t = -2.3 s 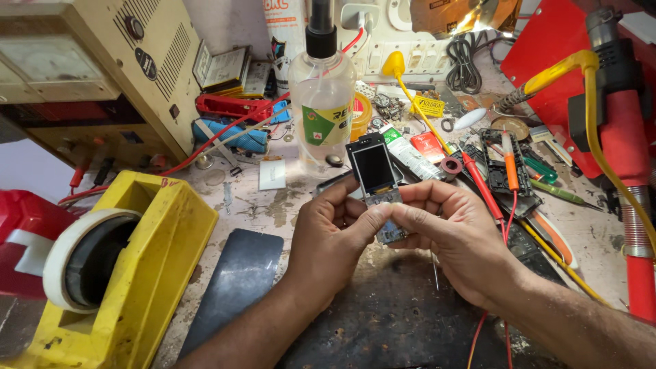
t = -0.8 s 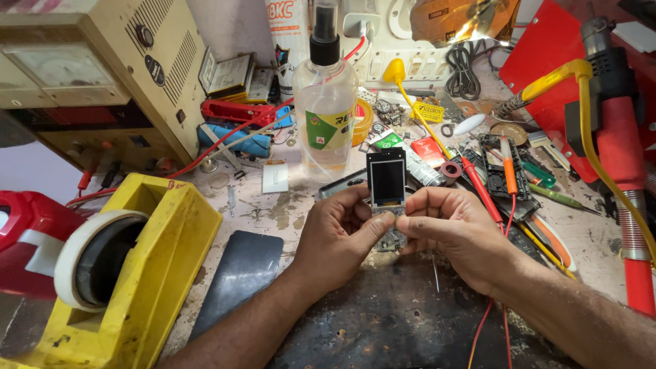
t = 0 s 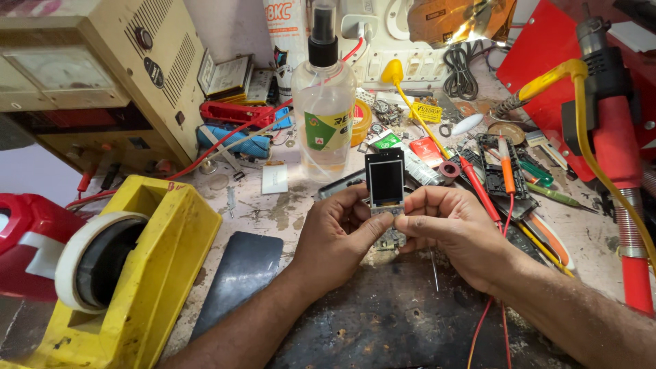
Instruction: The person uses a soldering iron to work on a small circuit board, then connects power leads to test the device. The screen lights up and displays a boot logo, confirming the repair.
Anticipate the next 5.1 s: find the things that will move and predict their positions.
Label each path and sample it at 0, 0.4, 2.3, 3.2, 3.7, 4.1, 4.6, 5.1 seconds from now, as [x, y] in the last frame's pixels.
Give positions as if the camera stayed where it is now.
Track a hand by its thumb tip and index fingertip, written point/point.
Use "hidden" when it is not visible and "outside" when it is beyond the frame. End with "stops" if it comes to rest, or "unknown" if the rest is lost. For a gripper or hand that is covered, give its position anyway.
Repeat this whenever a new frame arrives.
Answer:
left hand: [390, 217]/[387, 207] [390, 216]/[388, 206] [390, 216]/[389, 203] [390, 217]/[387, 205] [390, 218]/[387, 208] [389, 216]/[388, 204] [388, 215]/[387, 201] [384, 216]/[384, 193]
right hand: [404, 218]/[402, 213] [403, 217]/[402, 214] [404, 216]/[401, 215] [405, 217]/[402, 215] [404, 217]/[403, 216] [404, 216]/[400, 214] [402, 217]/[398, 211] [421, 192]/[405, 201]

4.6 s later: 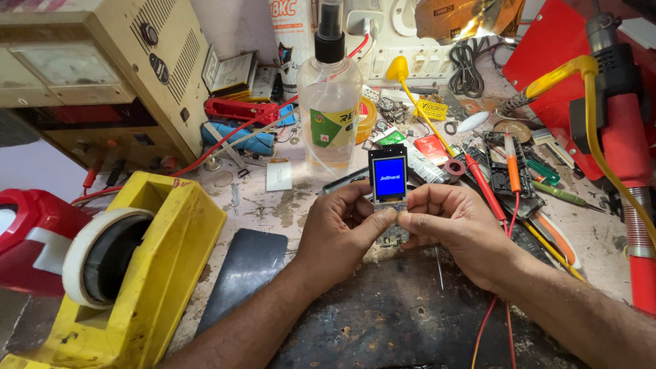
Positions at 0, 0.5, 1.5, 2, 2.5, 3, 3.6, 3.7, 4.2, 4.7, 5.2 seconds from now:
left hand: [393, 213]/[391, 199] [388, 214]/[388, 191] [388, 213]/[383, 193] [388, 214]/[385, 193] [387, 214]/[384, 192] [388, 214]/[385, 196] [388, 213]/[385, 198] [389, 213]/[385, 198] [388, 214]/[387, 194] [386, 210]/[384, 187] [386, 210]/[384, 187]
right hand: [407, 216]/[402, 209] [425, 191]/[410, 200] [478, 188]/[477, 205] [456, 181]/[458, 188] [445, 192]/[447, 191] [441, 195]/[444, 192] [437, 197]/[442, 196] [438, 197]/[443, 196] [423, 212]/[428, 200] [392, 254]/[406, 216] [393, 252]/[414, 220]

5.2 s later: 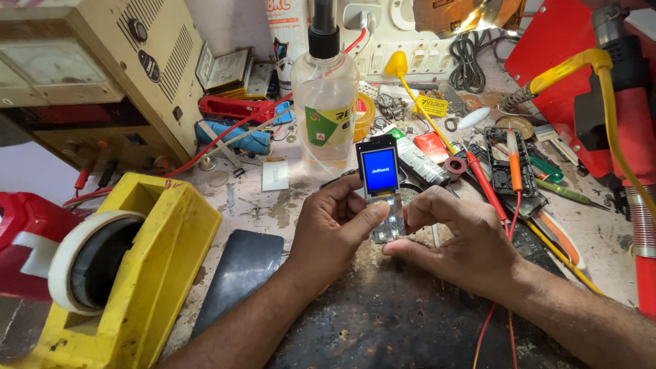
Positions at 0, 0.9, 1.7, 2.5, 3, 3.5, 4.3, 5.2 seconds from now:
phone circuit board with small screen: [381, 190] [380, 189] [382, 190] [383, 191] [381, 191] [381, 189] [383, 188] [382, 169]
red USB charging cable: [244, 119] [244, 119] [244, 119] [244, 119] [244, 119] [244, 119] [244, 119] [269, 108]
left hand: [384, 209]/[382, 185] [383, 210]/[383, 184] [385, 210]/[382, 184] [385, 209]/[382, 185] [385, 209]/[382, 188] [385, 209]/[385, 184] [386, 208]/[385, 185] [376, 212]/[369, 193]
right hand: [391, 251]/[412, 219] [390, 250]/[414, 220] [391, 251]/[425, 243] [390, 251]/[424, 242] [390, 253]/[425, 243] [391, 252]/[413, 238] [392, 253]/[419, 241] [205, 143]/[203, 142]

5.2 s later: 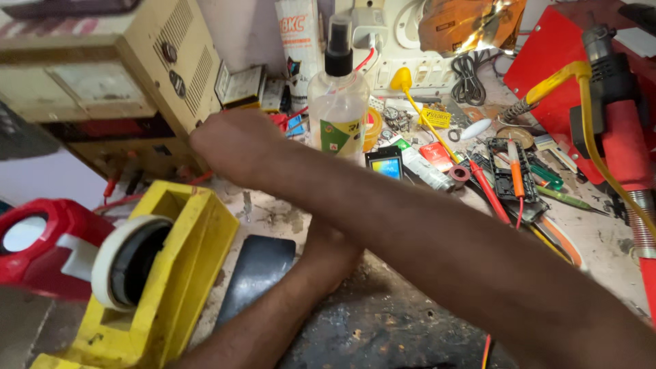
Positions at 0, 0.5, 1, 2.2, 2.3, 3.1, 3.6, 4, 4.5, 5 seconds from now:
phone circuit board with small screen: [388, 178] [393, 158] [390, 194] [383, 202] [385, 192] [381, 195] [361, 170] [356, 176] [353, 183] [355, 185]
red USB charging cable: [282, 121] [247, 65] [381, 28] [397, 127] [426, 168] [441, 224] [522, 229] [458, 294] [445, 306] [423, 295]
left hand: [384, 219]/[376, 201] [388, 216]/[377, 205] [393, 210]/[391, 189] [384, 213]/[383, 200] [390, 213]/[388, 203] [380, 219]/[375, 189] [366, 188]/[362, 168] [361, 188]/[352, 177] [360, 195]/[351, 188] [362, 197]/[350, 188]
right hand: [222, 154]/[219, 153] [207, 118]/[201, 106] [520, 40]/[523, 41] [375, 148]/[351, 149] [438, 181]/[401, 179] [269, 216]/[266, 204] [377, 243]/[364, 215] [423, 232]/[409, 227] [404, 250]/[398, 252] [391, 263]/[401, 259]

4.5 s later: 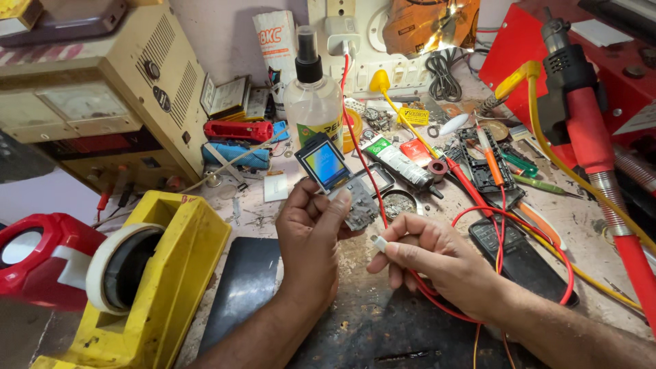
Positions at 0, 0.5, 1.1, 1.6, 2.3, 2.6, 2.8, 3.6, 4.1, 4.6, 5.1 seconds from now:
phone circuit board with small screen: [337, 183] [341, 185] [342, 184] [341, 185] [354, 189] [357, 189] [358, 189] [360, 189] [362, 191] [377, 189] [380, 187]
red USB charging cable: [433, 297] [412, 288] [411, 287] [410, 287] [409, 290] [410, 290] [410, 289] [411, 290] [413, 292] [423, 301] [426, 301]
left hand: [344, 194]/[336, 188] [347, 196]/[337, 188] [348, 194]/[333, 191] [347, 195]/[335, 188] [360, 205]/[349, 196] [365, 206]/[352, 197] [366, 206]/[354, 193] [369, 207]/[356, 188] [369, 208]/[358, 191] [381, 210]/[376, 185] [379, 205]/[373, 170]
right hand: [391, 246]/[386, 248] [381, 259]/[390, 255] [379, 258]/[389, 256] [379, 257]/[388, 255] [379, 255]/[393, 254] [380, 256]/[410, 255] [380, 256]/[412, 255] [384, 259]/[413, 255] [385, 256]/[400, 226] [390, 244]/[393, 202] [398, 237]/[385, 204]

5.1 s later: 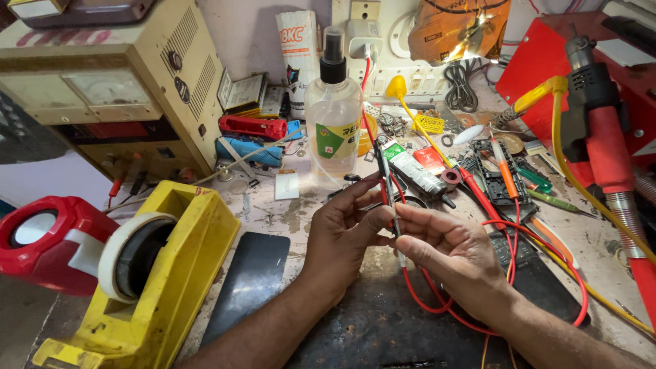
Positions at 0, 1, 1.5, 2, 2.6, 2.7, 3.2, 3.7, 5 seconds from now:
phone circuit board with small screen: [390, 193] [394, 194] [385, 201] [382, 203] [369, 195] [362, 191] [367, 192] [368, 199] [374, 202]
red USB charging cable: [430, 311] [431, 318] [425, 319] [424, 319] [416, 265] [415, 261] [417, 263] [424, 308] [422, 310]
left hand: [389, 210]/[384, 175] [388, 210]/[381, 184] [396, 223]/[384, 194] [395, 218]/[384, 198] [382, 210]/[368, 190] [377, 206]/[363, 187] [382, 206]/[367, 188] [381, 211]/[366, 192] [385, 217]/[374, 199]
right hand: [405, 244]/[394, 210] [402, 245]/[403, 209] [393, 251]/[409, 205] [389, 254]/[408, 208] [377, 265]/[400, 229] [376, 269]/[399, 243] [388, 262]/[398, 256] [399, 242]/[409, 238] [400, 247]/[402, 240]

